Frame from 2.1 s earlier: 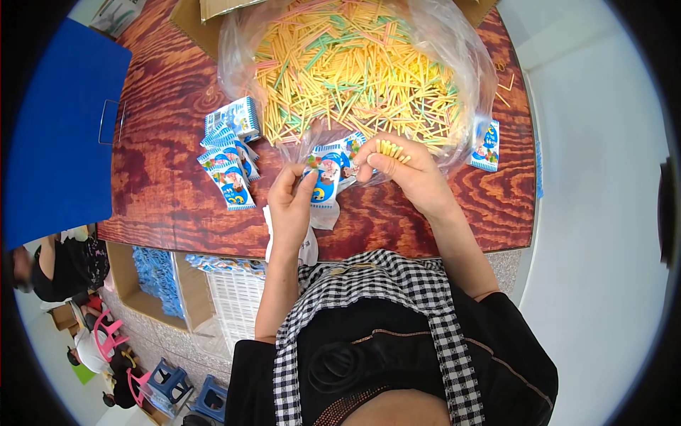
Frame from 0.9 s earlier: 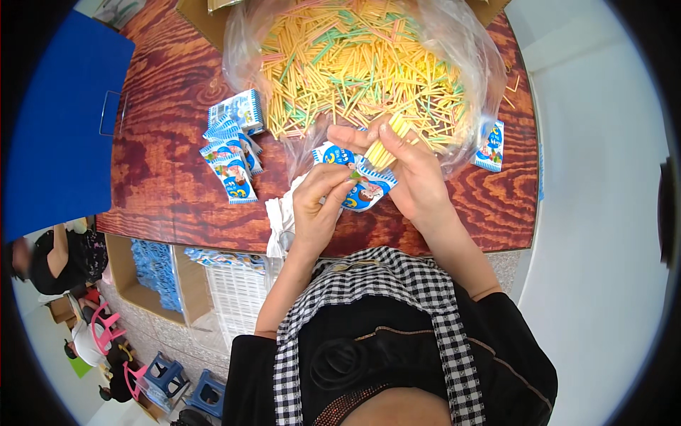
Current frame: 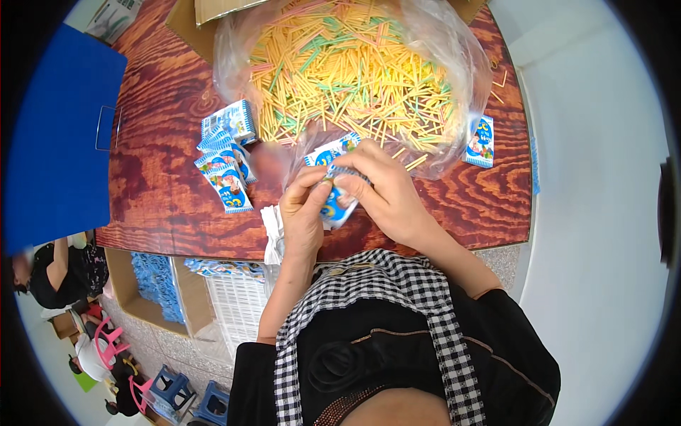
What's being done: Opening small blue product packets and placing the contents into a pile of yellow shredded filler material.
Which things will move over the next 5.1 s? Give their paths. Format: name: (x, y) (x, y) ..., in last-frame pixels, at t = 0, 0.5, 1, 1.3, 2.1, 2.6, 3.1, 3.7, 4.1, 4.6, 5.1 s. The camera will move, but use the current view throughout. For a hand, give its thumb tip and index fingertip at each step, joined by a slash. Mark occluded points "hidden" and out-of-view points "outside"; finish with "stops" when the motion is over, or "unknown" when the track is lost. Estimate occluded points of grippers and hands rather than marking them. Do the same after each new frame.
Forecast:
small blue and white candy packet: (339, 201) (346, 179) (340, 169) (357, 168) (351, 177) (333, 184) (309, 204) (258, 220) (222, 182) (231, 184) (231, 184)
small blue and white candy packet: (328, 154) (328, 154) (328, 154) (328, 154) (328, 154) (328, 154) (328, 154) (328, 154) (328, 154) (339, 163) (346, 161)
a few yellow candy sticks: hidden hidden (422, 114) (409, 113) (385, 145) hidden hidden hidden hidden hidden hidden
left hand: (331, 187)/(331, 175) (333, 189)/(341, 181) (328, 181)/(335, 173) (349, 179)/(358, 172) (345, 182)/(358, 176) (342, 183)/(354, 173) (336, 188)/(349, 176) (275, 207)/(270, 191) (220, 179)/(213, 175) (265, 176)/(240, 162) (328, 160)/(322, 159)
right hand: (346, 175)/(341, 160) (398, 136)/(394, 129) (419, 118)/(419, 112) (408, 115)/(405, 114) (382, 155)/(378, 146) (366, 157)/(363, 150) (366, 183)/(368, 174) (294, 195)/(291, 187) (253, 198)/(249, 189) (357, 154)/(359, 142) (344, 148)/(354, 145)

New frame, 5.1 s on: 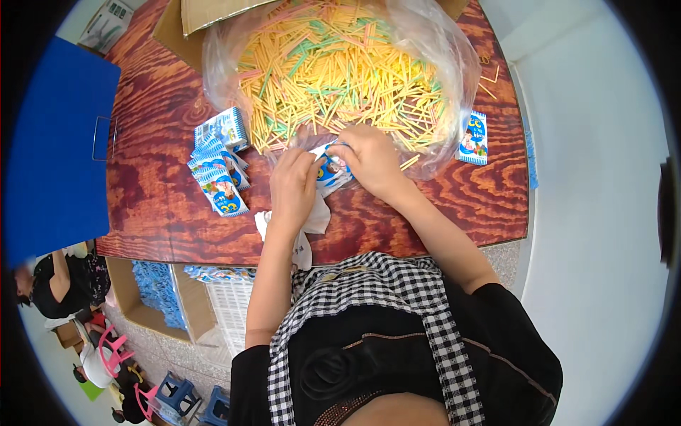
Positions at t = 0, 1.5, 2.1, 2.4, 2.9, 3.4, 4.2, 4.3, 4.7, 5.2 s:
small blue and white candy packet: (331, 167) (291, 159) (321, 179) (313, 175) (306, 159) (323, 115) (344, 103) (349, 102) (337, 109) (362, 138)
bunch of yellow and green candy sticks: hidden hidden hidden hidden (400, 100) (389, 121) (379, 100) (381, 103) (398, 121) (397, 116)
left hand: (319, 165)/(312, 164) (284, 177)/(286, 180) (306, 184)/(305, 179) (301, 183)/(306, 180) (297, 172)/(306, 169) (318, 144)/(326, 141) (343, 124)/(354, 115) (348, 125)/(359, 114) (341, 141)/(353, 125) (334, 152)/(337, 137)
right hand: (334, 152)/(343, 149) (394, 119)/(391, 108) (386, 122)/(369, 104) (384, 123)/(373, 109) (389, 94)/(390, 93) (384, 114)/(372, 103) (363, 101)/(364, 91) (365, 104)/(372, 87) (372, 125)/(367, 119) (372, 137)/(367, 120)

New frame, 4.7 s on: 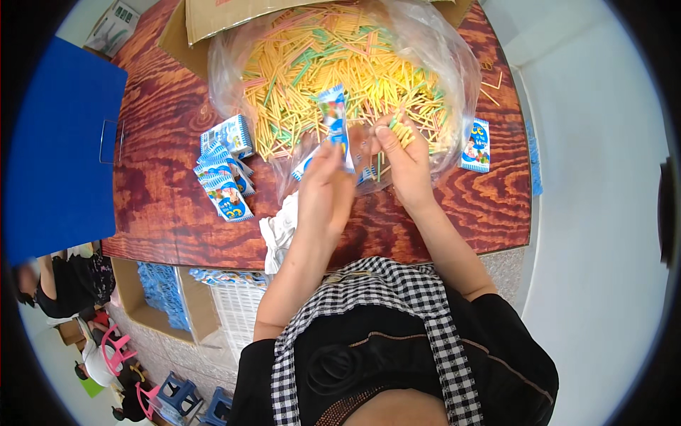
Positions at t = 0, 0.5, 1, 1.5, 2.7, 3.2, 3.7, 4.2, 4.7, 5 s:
small blue and white candy packet: (336, 122) (361, 147) (300, 161) (294, 164) (308, 179) (296, 189) (327, 199) (347, 197) (355, 201) (356, 194)
bunch of yellow and green candy sticks: (400, 130) (400, 125) (400, 121) (408, 128) (374, 165) (373, 170) (382, 161) (384, 148) (391, 147) (374, 137)
left hand: (343, 150)/(356, 134) (337, 161)/(340, 146) (286, 175)/(293, 169) (287, 179)/(295, 171) (283, 191)/(296, 192) (284, 195)/(300, 191) (307, 202)/(311, 196) (325, 206)/(327, 196) (329, 209)/(332, 200) (333, 202)/(334, 193)
right hand: (374, 134)/(369, 128) (376, 145)/(370, 128) (389, 122)/(384, 124) (400, 116)/(391, 108) (354, 171)/(343, 170) (352, 177)/(341, 174) (359, 164)/(349, 167) (371, 145)/(356, 152) (402, 124)/(381, 138) (379, 111)/(355, 123)

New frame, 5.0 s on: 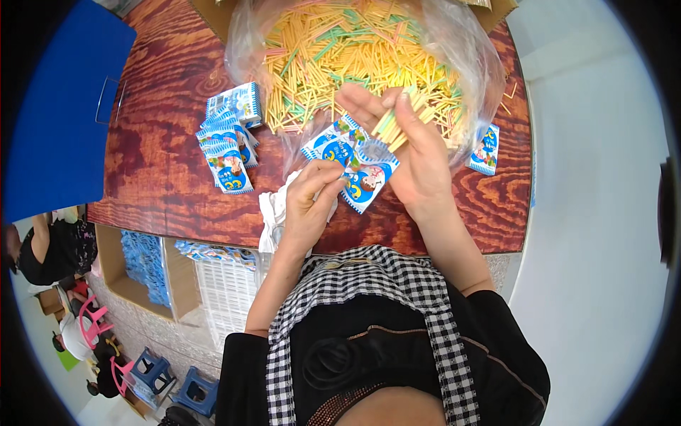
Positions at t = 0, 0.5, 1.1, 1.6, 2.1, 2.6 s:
small blue and white candy packet: (367, 178) (350, 176) (356, 172) (354, 172) (352, 178) (356, 179)
bunch of yellow and green candy sticks: (402, 120) (376, 138) (363, 147) (359, 150) (360, 157) (360, 164)
left hand: (342, 183)/(345, 174) (333, 173)/(336, 163) (337, 172)/(339, 160) (335, 173)/(337, 162) (334, 173)/(337, 162) (327, 178)/(330, 165)
right hand: (411, 96)/(385, 104) (365, 135)/(348, 134) (387, 121)/(350, 113) (406, 109)/(355, 93) (367, 157)/(336, 142) (420, 116)/(417, 110)

